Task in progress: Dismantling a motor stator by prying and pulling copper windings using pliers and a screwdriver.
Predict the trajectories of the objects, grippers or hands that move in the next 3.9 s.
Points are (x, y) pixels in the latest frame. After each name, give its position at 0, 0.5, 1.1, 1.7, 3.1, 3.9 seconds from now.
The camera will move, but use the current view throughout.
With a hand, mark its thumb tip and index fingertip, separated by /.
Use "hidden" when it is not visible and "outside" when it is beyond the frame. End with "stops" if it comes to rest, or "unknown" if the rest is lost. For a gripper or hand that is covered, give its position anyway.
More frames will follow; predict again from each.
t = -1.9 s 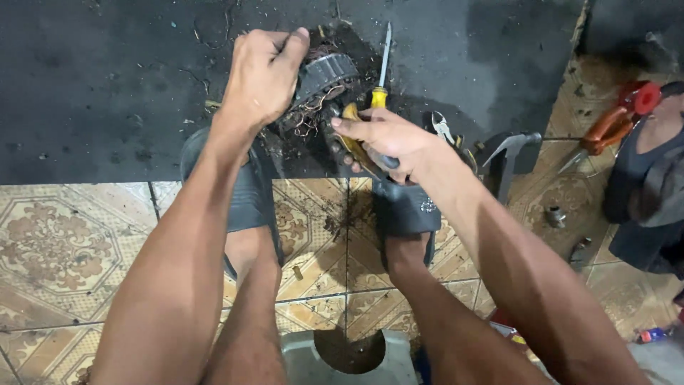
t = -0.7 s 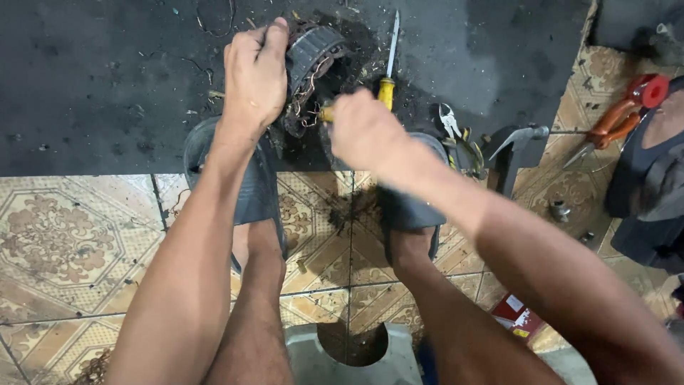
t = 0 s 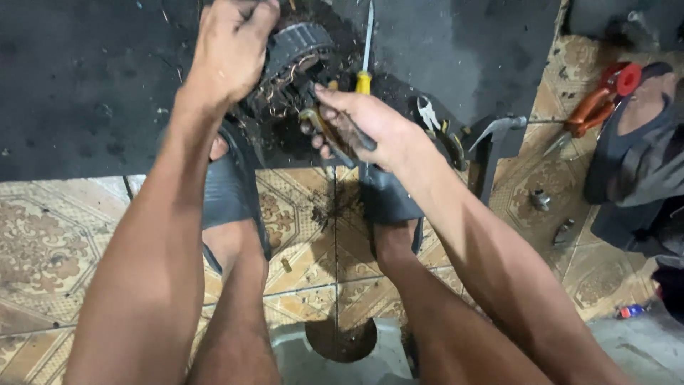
combination pliers with orange-yellow and grey handles: (324, 115) (337, 122) (313, 114) (322, 118) (305, 120) (354, 105)
left hand: (266, 4)/(249, 28) (255, 4)/(239, 47) (264, 14)/(267, 64) (250, 3)/(237, 38) (253, 25)/(237, 56) (249, 28)/(239, 67)
right hand: (314, 94)/(309, 118) (351, 152)/(355, 137) (335, 128)/(332, 101) (311, 102)/(315, 117) (326, 137)/(327, 102) (346, 127)/(350, 134)

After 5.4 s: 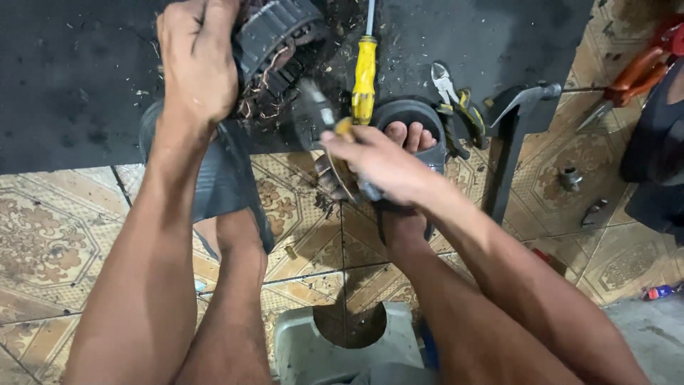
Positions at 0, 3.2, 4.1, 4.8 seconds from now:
motor stator with copper windings: (274, 45) hidden hidden (290, 73)
combination pliers with orange-yellow and grey handles: (338, 135) (357, 134) (353, 139) (354, 160)
right hand: (323, 140)/(335, 157) (343, 148)/(349, 155) (352, 166)/(369, 137) (344, 177)/(368, 174)

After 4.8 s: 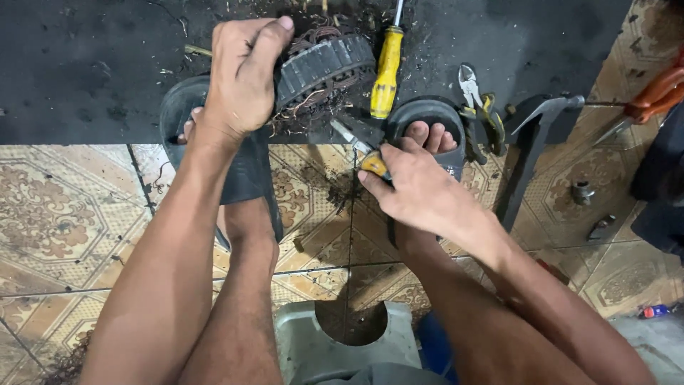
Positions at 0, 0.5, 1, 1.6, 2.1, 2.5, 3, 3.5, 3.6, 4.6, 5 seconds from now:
motor stator with copper windings: (321, 68) (320, 68) (321, 69) (320, 71) (324, 61) (325, 60) (328, 57) (332, 54) (332, 53) (324, 60) (328, 52)
combination pliers with orange-yellow and grey handles: (372, 160) (362, 160) (346, 138) (378, 143) (389, 144) (360, 129) (337, 123) (388, 137) (385, 139) (373, 141) (368, 131)
left hand: (281, 19)/(257, 67) (277, 17)/(253, 62) (280, 21)/(263, 70) (277, 24)/(260, 73) (289, 8)/(264, 58) (286, 8)/(269, 46) unknown
right hand: (361, 176)/(384, 176) (356, 173)/(378, 167) (329, 153)/(336, 154) (369, 149)/(377, 165) (375, 157)/(400, 139) (343, 145)/(350, 149) (322, 136)/(335, 144) (375, 148)/(382, 141) (376, 153)/(370, 161) (365, 142)/(362, 157) (371, 132)/(365, 147)

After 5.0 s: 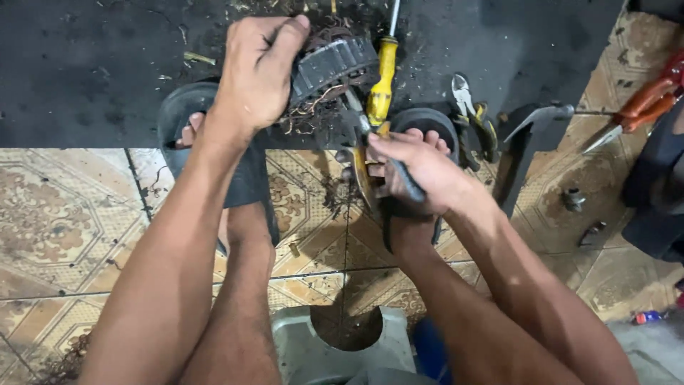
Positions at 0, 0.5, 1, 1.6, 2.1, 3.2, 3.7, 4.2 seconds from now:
combination pliers with orange-yellow and grey handles: (368, 143) (365, 137) (365, 144) (361, 141) (359, 142) (338, 141) (357, 152) (367, 165)
left hand: (302, 17)/(277, 66) (301, 16)/(275, 54) (303, 17)/(278, 57) (303, 15)/(274, 62) (302, 17)/(275, 64) (298, 19)/(285, 56) (298, 23)/(279, 49) outside/(308, 31)
right hand: (370, 144)/(365, 158) (376, 124)/(389, 153) (367, 141)/(375, 159) (373, 134)/(365, 148) (377, 131)/(383, 158) (334, 118)/(328, 149) (353, 151)/(343, 163) (367, 172)/(364, 180)

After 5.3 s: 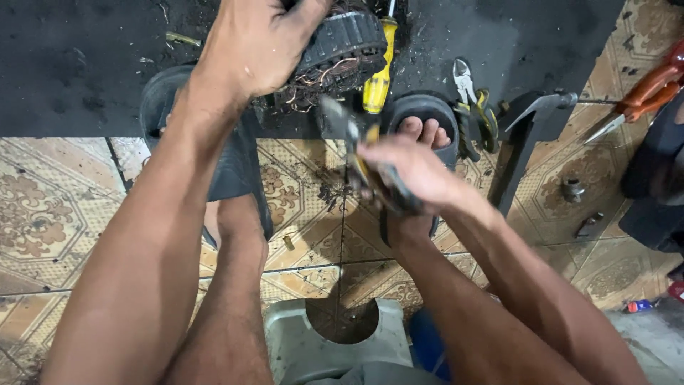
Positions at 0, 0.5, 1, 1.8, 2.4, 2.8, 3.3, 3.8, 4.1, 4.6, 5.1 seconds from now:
combination pliers with orange-yellow and grey handles: (361, 148) (368, 151) (365, 139) (385, 144) (457, 14) stops
diagonal cutters with black and yellow handles: (470, 102) (470, 102) (470, 102) (470, 102) (473, 111) (564, 126) (381, 146) (363, 137) (369, 135) (362, 129) (359, 119)
right hand: (360, 150)/(355, 178) (363, 166)/(374, 180) (354, 151)/(363, 170) (374, 148)/(392, 171) (464, 123)/(499, 117) (553, 162)/(549, 136) (404, 166)/(395, 154) (353, 148)/(372, 149) (351, 140)/(382, 123) (351, 134)/(370, 148) (348, 134)/(374, 132)

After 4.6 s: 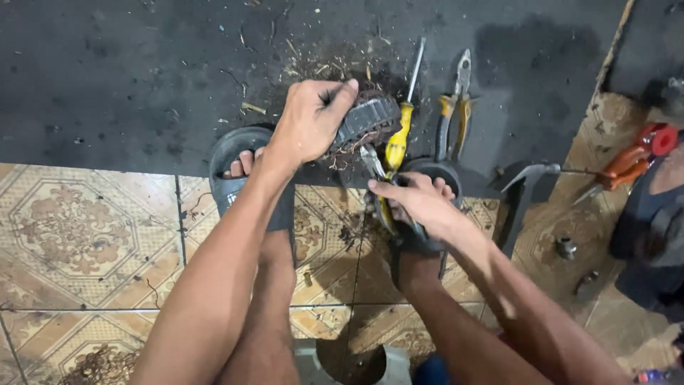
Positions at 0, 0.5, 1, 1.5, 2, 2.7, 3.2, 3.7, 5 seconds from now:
diagonal cutters with black and yellow handles: (381, 184) (379, 176) (379, 179) (377, 180) (374, 175) (366, 167) (384, 191) (387, 179) (380, 184)
left hand: (353, 90)/(338, 126) (356, 84)/(329, 121) (355, 85)/(333, 124) (353, 86)/(326, 122) (352, 87)/(323, 123) (366, 83)/(334, 113) (363, 84)/(330, 119) (363, 88)/(327, 119) (350, 91)/(319, 126)
right hand: (371, 188)/(385, 200) (368, 187)/(389, 187) (365, 185)/(378, 189) (373, 167)/(383, 183) (366, 166)/(370, 177) (354, 178)/(369, 171) (376, 188)/(395, 209) (372, 187)/(400, 200) (390, 169)/(398, 199)

